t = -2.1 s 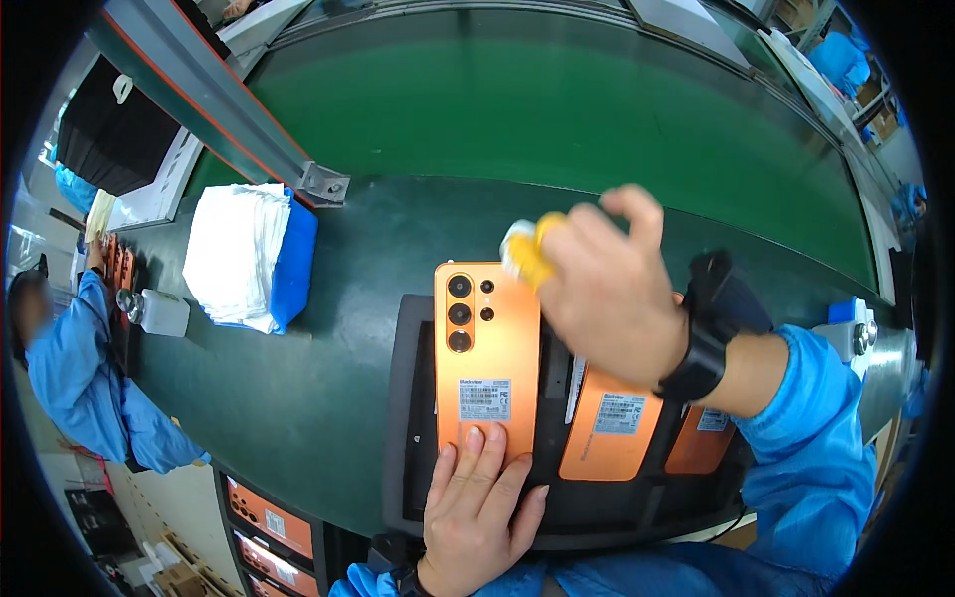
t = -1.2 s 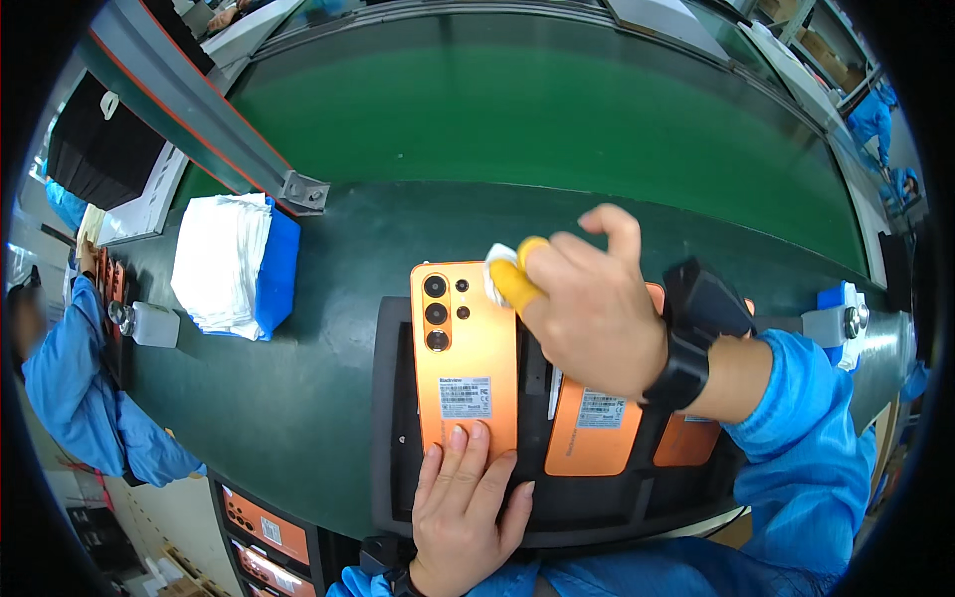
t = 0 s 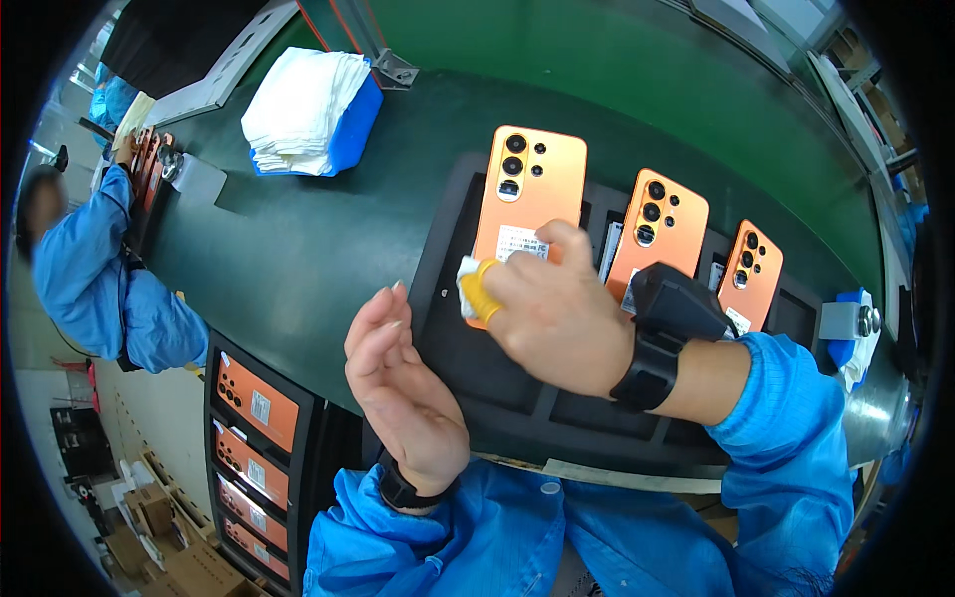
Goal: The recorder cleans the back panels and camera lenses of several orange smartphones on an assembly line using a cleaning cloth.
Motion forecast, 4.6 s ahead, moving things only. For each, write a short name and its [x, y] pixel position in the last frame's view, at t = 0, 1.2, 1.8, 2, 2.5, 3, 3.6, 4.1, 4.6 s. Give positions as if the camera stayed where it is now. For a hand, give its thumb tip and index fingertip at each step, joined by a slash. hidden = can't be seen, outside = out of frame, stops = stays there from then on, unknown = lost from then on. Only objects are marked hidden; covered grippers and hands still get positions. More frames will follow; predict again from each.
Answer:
small white cleaning cloth: [470, 287] [739, 327] [761, 370] [736, 420] [819, 383] [829, 387] stops
black foam tray of orange phones: [619, 313] [619, 313] [619, 313] [619, 313] [619, 313] [659, 356] [653, 359] [647, 355] [632, 365]
left hand: [382, 386]/[389, 323] [421, 335]/[420, 288] [429, 318]/[430, 281] [437, 317]/[437, 280] [409, 296]/[401, 259] [407, 281]/[399, 293] [385, 297]/[368, 308] [392, 293]/[375, 304] [487, 328]/[473, 291]
right hand: [502, 322]/[497, 314] [730, 343]/[724, 337] [725, 399]/[724, 393] [701, 447]/[702, 441] [807, 404]/[813, 391] [765, 441]/[782, 428] [766, 455]/[786, 437] [765, 453]/[785, 438] [806, 405]/[813, 390]

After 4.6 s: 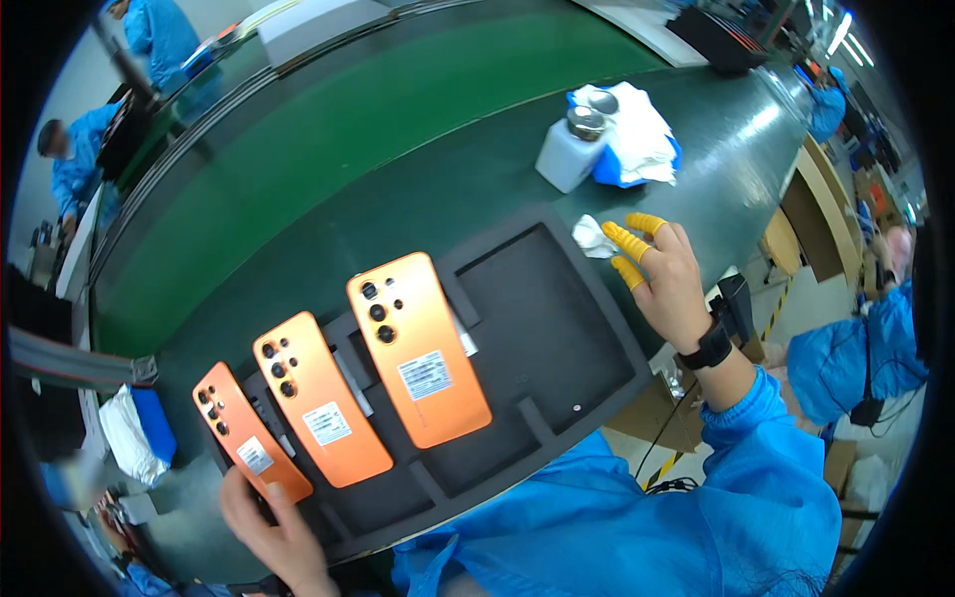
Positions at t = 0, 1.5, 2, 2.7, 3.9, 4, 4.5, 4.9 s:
small white cleaning cloth: [594, 237] [594, 237] [594, 237] [553, 199] [333, 382] [335, 379] [331, 384] [329, 334]
left hand: [270, 491]/[246, 479] [476, 472]/[459, 435] [327, 510]/[313, 491] [408, 486]/[379, 452] [404, 493]/[380, 460] stops
right hand: [628, 256]/[619, 237] [648, 255]/[635, 222] [634, 279]/[631, 259] [577, 216]/[547, 193] [357, 403]/[335, 398] [360, 401]/[347, 398] [361, 406]/[347, 402] [361, 344]/[338, 346]

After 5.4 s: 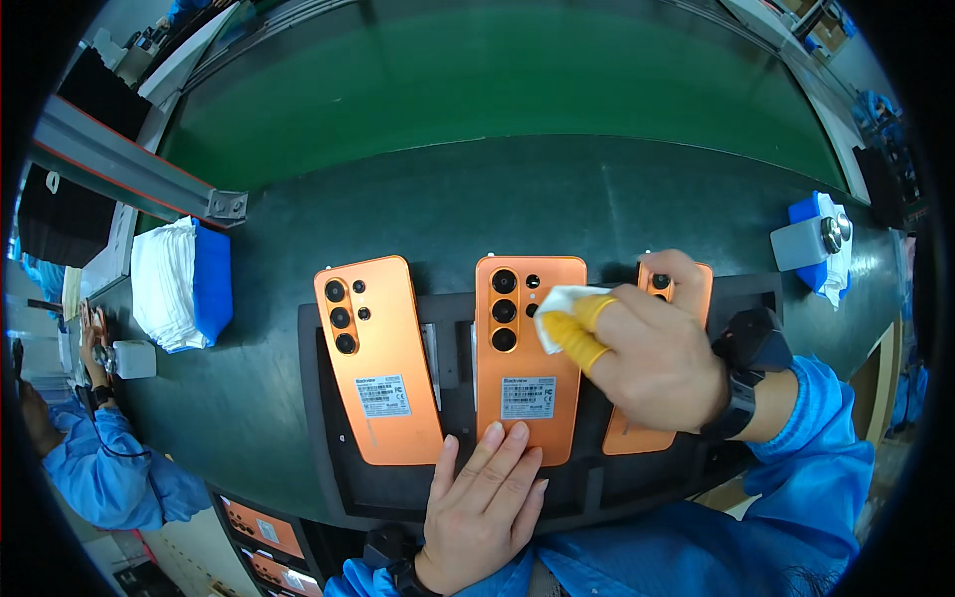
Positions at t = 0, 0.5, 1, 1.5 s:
small white cleaning cloth: [560, 312] [808, 279] [789, 313] [789, 313]
black foam tray of orange phones: [555, 409] [555, 409] [555, 409] [573, 390]
left hand: [538, 486]/[535, 455] [554, 489]/[545, 456] [422, 488]/[401, 459] [332, 449]/[326, 432]
right hand: [599, 353]/[593, 352] [818, 310]/[819, 282] [778, 357]/[788, 336] [761, 379]/[780, 356]

